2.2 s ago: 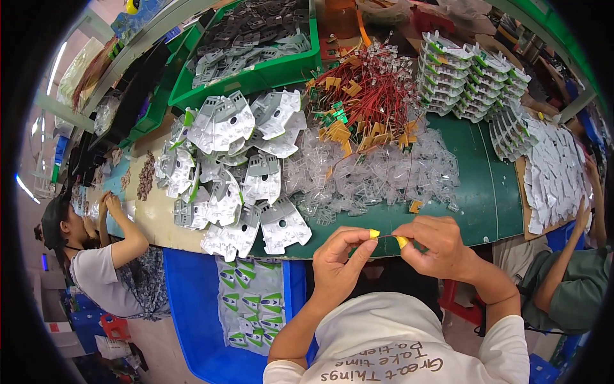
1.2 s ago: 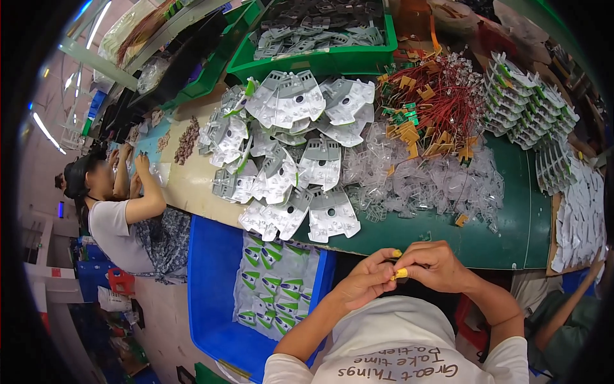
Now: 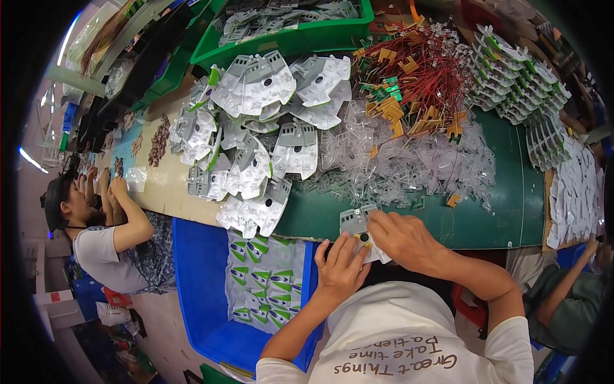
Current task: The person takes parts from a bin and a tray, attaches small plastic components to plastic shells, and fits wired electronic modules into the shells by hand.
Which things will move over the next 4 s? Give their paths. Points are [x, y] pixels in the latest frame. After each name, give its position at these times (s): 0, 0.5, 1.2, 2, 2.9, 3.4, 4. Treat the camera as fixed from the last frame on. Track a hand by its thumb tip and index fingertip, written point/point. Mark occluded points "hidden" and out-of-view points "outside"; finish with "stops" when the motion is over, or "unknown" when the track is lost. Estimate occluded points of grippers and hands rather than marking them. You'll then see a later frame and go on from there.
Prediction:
white and grey plastic shell: [362, 231] [361, 230] [367, 244] [369, 247] [376, 251] [380, 249] [374, 247]
red-wired circuit board module: [368, 219] [366, 220] [375, 232] [374, 232] [377, 235] [385, 242] [372, 259]
small clear plastic piece: hidden hidden [339, 218] [340, 219] [371, 223] stops
left hand: [363, 262]/[364, 249] [362, 257]/[363, 246] [332, 222]/[335, 204] [329, 244]/[336, 227] [366, 247]/[368, 232] [366, 242]/[372, 213] [362, 241]/[367, 210]
right hand: [382, 243]/[376, 231] [379, 242]/[372, 228] [390, 249]/[377, 237] [392, 246]/[380, 236] [387, 235]/[387, 230] [400, 248]/[395, 236] [395, 269]/[388, 259]

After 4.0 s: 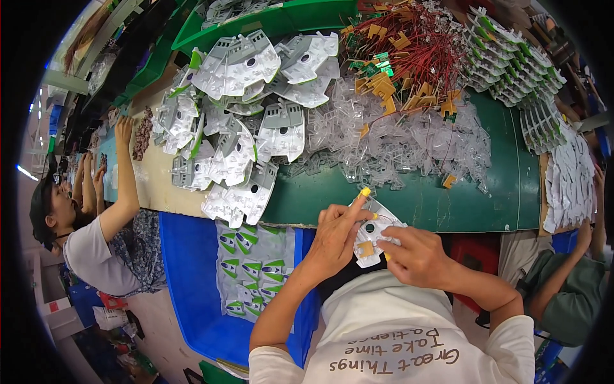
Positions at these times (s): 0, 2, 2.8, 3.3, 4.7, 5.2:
white and grey plastic shell: [373, 231] [571, 122] [571, 122] [571, 122] hidden hidden
white and grey plastic shell: [233, 153] [233, 153] [233, 153] [233, 153] [236, 150] [371, 233]
red-wired circuit board module: hidden [479, 151] [464, 238] [427, 229] [383, 220] [408, 214]
left hand: [357, 226]/[362, 194] [363, 206]/[364, 199] [380, 224]/[381, 206] [398, 224]/[398, 215] [254, 163]/[243, 152] [370, 264]/[372, 253]
right hand: [393, 255]/[386, 244] [483, 142]/[482, 143] [462, 198]/[453, 221] [440, 227]/[440, 240] [395, 220]/[394, 216] [418, 218]/[418, 211]

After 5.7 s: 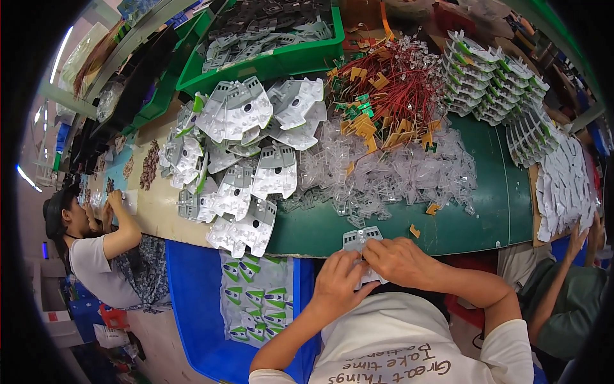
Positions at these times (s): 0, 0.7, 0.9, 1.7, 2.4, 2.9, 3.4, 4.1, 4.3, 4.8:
white and grey plastic shell: [365, 252] [365, 259] [368, 259] [368, 261] [370, 262] [370, 260] [374, 259] [377, 258] [376, 258] [383, 261]
red-wired circuit board module: [389, 240] [396, 242] [397, 243] [387, 241] [376, 247] [376, 247] [381, 255] [384, 263] stops
small clear plastic piece: hidden [343, 219] [331, 230] [362, 240] [366, 237] [366, 237] [369, 236] [371, 234] [370, 233] hidden
left hand: [368, 280]/[365, 265] [335, 230]/[336, 212] [324, 252]/[333, 236] [348, 264]/[356, 251] [361, 260]/[362, 250] [359, 261]/[362, 253] [364, 257]/[365, 231] [364, 259]/[372, 228] [364, 259]/[370, 226] [354, 257]/[365, 226]
right hand: [377, 263]/[372, 254] [387, 261]/[378, 251] [388, 262]/[377, 251] [389, 259]/[377, 251] [388, 249]/[385, 243] [389, 250]/[387, 246] [393, 263]/[394, 253] [399, 282]/[389, 274] [396, 281]/[388, 274] [403, 269]/[406, 257]

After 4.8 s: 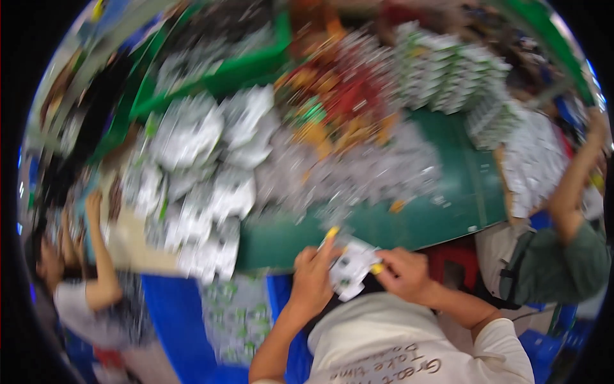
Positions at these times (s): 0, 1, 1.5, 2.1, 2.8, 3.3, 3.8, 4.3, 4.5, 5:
white and grey plastic shell: [352, 266] [513, 103] [513, 97] [513, 97] [513, 97] hidden hidden hidden hidden hidden
white and grey plastic shell: [221, 252] [221, 252] [221, 252] [221, 252] [221, 252] [221, 252] [221, 252] [250, 258] [309, 260] [312, 258]
red-wired circuit board module: hidden hidden [375, 168] [357, 234] [356, 246] [353, 254] [324, 283] [345, 257] [346, 248] [339, 234]
left hand: [325, 266]/[329, 234] [317, 255]/[316, 243] [318, 249]/[316, 243] [349, 247]/[345, 231] [347, 254]/[338, 239] [349, 258]/[344, 244] [313, 289]/[309, 265] [266, 277]/[265, 264] [325, 280]/[321, 266] [321, 272]/[312, 260]
right hand: [376, 270]/[376, 258] [528, 112]/[527, 106] [382, 166]/[385, 164] [367, 238]/[365, 230] [367, 250]/[362, 239] [359, 258]/[358, 253] [334, 278]/[329, 275] [354, 256]/[351, 250] [356, 250]/[353, 244] [335, 256]/[330, 250]

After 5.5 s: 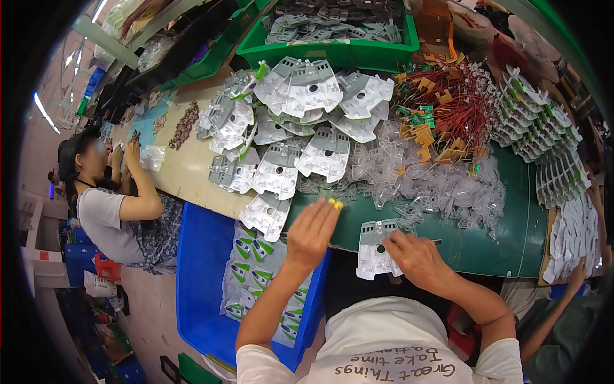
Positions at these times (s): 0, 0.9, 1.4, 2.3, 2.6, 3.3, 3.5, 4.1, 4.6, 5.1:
white and grey plastic shell: [378, 249] [382, 253] [384, 252] [390, 253] [391, 253] [589, 172] [585, 168] [591, 163] stops
red-wired circuit board module: [408, 240] [401, 238] [391, 248] [396, 260] [389, 261] hidden hidden hidden hidden hidden
left hand: [331, 222]/[335, 207] [367, 257]/[376, 244] [376, 254]/[380, 242] [375, 250]/[387, 220] [374, 248]/[384, 218] [355, 221]/[356, 213] [359, 222]/[359, 216] [358, 225]/[357, 219] [368, 222]/[368, 215] [369, 224]/[370, 220]
right hand: [400, 257]/[389, 243] [400, 254]/[392, 244] [400, 252]/[401, 241] [404, 277]/[398, 265] [421, 265]/[419, 254] [593, 190]/[595, 185] [591, 181]/[592, 177] [525, 245]/[529, 233] outside [368, 152]/[382, 157]

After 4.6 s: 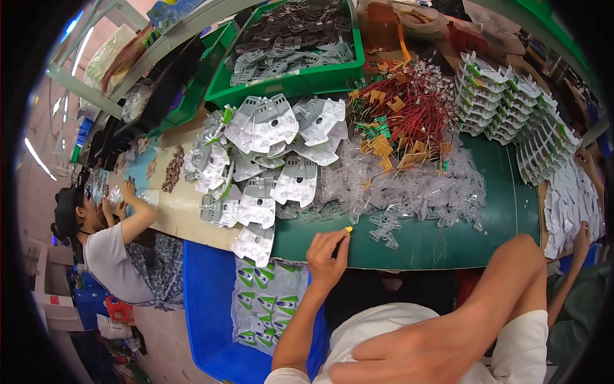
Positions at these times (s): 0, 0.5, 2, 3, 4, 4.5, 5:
white and grey plastic shell: [254, 243] [254, 243] [254, 243] [254, 243] [335, 261] [336, 257] [344, 264]
red-wired circuit board module: hidden [342, 149] [362, 241] [346, 251] [344, 253] [345, 245] hidden
left hand: [346, 238]/[345, 231] [348, 240]/[347, 236] [339, 243]/[335, 223] [350, 256]/[342, 238] [340, 284]/[335, 274] [311, 247]/[308, 237] [311, 249]/[312, 237]
right hand: outside [334, 174]/[348, 175] [363, 233]/[361, 220] [357, 251]/[350, 248] [352, 255]/[348, 249] [357, 260]/[352, 255] [365, 262]/[354, 257]

